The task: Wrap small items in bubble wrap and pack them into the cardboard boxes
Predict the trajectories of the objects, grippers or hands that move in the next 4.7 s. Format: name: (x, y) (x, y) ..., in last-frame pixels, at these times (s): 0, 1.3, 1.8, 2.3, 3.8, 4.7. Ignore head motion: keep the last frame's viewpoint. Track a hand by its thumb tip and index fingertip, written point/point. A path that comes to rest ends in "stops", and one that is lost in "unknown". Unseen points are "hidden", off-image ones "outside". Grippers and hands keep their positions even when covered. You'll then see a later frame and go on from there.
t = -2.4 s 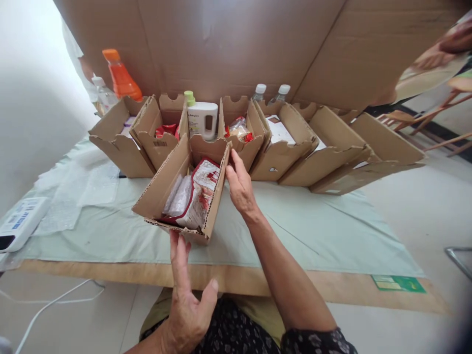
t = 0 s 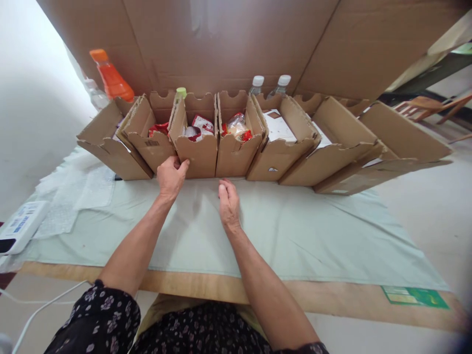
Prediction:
cardboard box with red snack bags: (153, 133) (187, 207) (214, 215) (289, 196) (285, 193) (285, 193)
small bubble wrap sheet: hidden hidden hidden hidden (230, 284) (238, 261)
left hand: (188, 161)/(185, 162) (176, 316)/(169, 293) (155, 212)/(164, 199) (140, 200)/(144, 193) (198, 255)/(201, 250) (193, 263)/(197, 244)
right hand: (222, 185)/(217, 182) (233, 186)/(231, 182) (253, 243)/(256, 219) (302, 231)/(306, 223) (256, 263)/(252, 253) (274, 256)/(275, 243)

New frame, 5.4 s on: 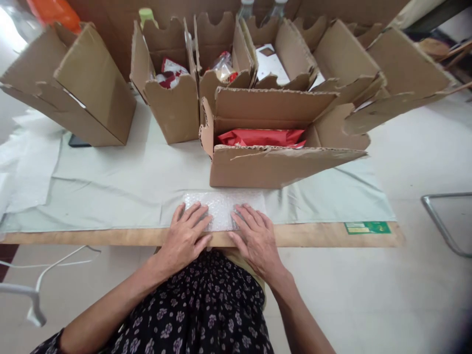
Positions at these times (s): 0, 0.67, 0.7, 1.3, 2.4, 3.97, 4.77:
cardboard box with red snack bags: (273, 143) (273, 143) (273, 143) (273, 143) (273, 143) (279, 150) (272, 141)
small bubble wrap sheet: (221, 210) (193, 213) (193, 212) (187, 207) (188, 207) (250, 123) (227, 152)
left hand: (206, 231)/(212, 218) (166, 204)/(181, 196) (167, 211)/(183, 202) (177, 228)/(180, 222) (177, 216)/(182, 207) (219, 177)/(234, 167) (223, 182)/(194, 144)
right hand: (240, 230)/(238, 214) (211, 260)/(204, 243) (213, 257)/(205, 240) (203, 221)/(200, 214) (200, 220)/(195, 208) (270, 117)/(251, 120) unknown

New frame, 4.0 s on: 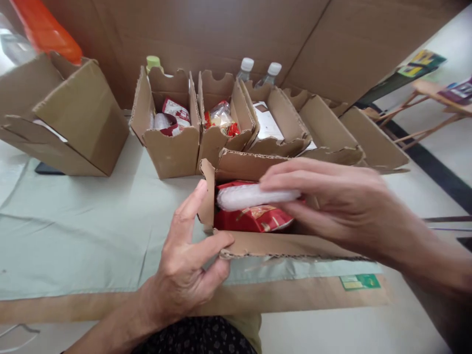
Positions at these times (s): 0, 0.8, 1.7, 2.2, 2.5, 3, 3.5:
cardboard box with red snack bags: (277, 211) (271, 203) hidden (312, 232) (94, 235) (53, 220) (99, 159)
small bubble wrap sheet: (254, 197) (224, 208) hidden hidden hidden hidden (122, 181)
left hand: (215, 244)/(234, 238) (218, 242)/(188, 196) unknown

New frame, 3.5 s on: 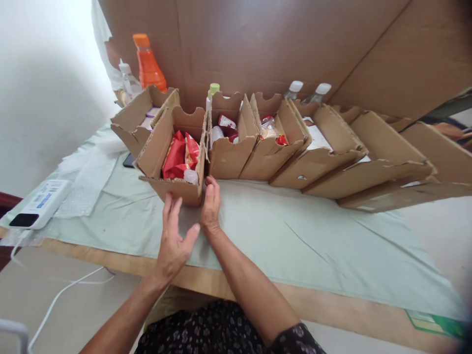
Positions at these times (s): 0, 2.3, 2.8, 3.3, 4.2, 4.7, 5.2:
cardboard box with red snack bags: (177, 159) (187, 133) stops
cardboard box with purple and white packs: (142, 120) (272, 191) (294, 185) (290, 185) (283, 185) stops
long bubble wrap sheet: hidden (66, 193) (84, 177) (108, 194) (173, 207) stops
folded white bubble wrap piece: hidden (103, 147) (103, 147) (106, 155) (88, 143) (114, 147) (104, 137)
left hand: (193, 223)/(180, 196) (198, 191)/(204, 174) (115, 183)/(110, 175) (118, 198)/(119, 189) (74, 151)/(88, 148) (115, 156)/(98, 140) (95, 130)/(97, 124)
right hand: (212, 185)/(205, 177) (312, 193)/(300, 188) (311, 205)/(312, 219) unknown

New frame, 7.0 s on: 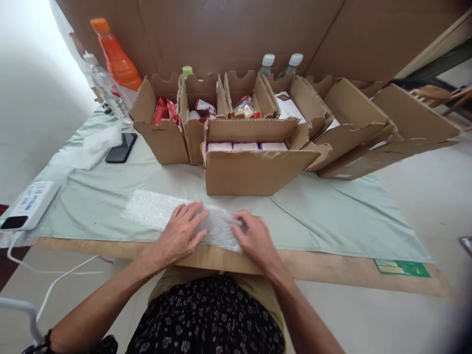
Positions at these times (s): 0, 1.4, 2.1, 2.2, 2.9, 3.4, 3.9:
long bubble wrap sheet: (184, 218) (227, 225) (236, 227) (215, 222) (218, 226) (219, 226) (219, 239)
left hand: (203, 228)/(210, 212) (201, 234)/(202, 212) (253, 246)/(248, 219) (231, 228)/(228, 212) (203, 221)/(208, 212) (200, 221)/(205, 201) (204, 227)/(199, 228)
right hand: (232, 222)/(229, 220) (283, 228)/(287, 214) (264, 233)/(278, 206) (237, 234)/(246, 202) (235, 229)/(230, 219) (239, 222)/(247, 226) (249, 232)/(252, 232)

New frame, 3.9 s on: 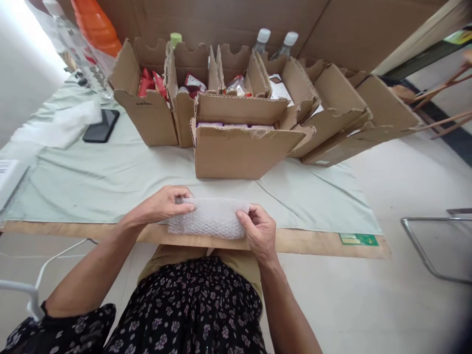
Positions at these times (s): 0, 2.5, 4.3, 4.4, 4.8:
cardboard box with purple and white packs: (240, 138) (240, 138) (292, 171) (242, 170) (53, 169)
long bubble wrap sheet: (209, 217) (250, 118) (278, 162) (229, 167) (45, 157)
left hand: (194, 206)/(189, 208) (220, 95)/(215, 103) (237, 197)/(201, 124) (206, 205)/(169, 152) (62, 202)/outside
right hand: (238, 210)/(240, 211) (316, 93)/(303, 106) unknown

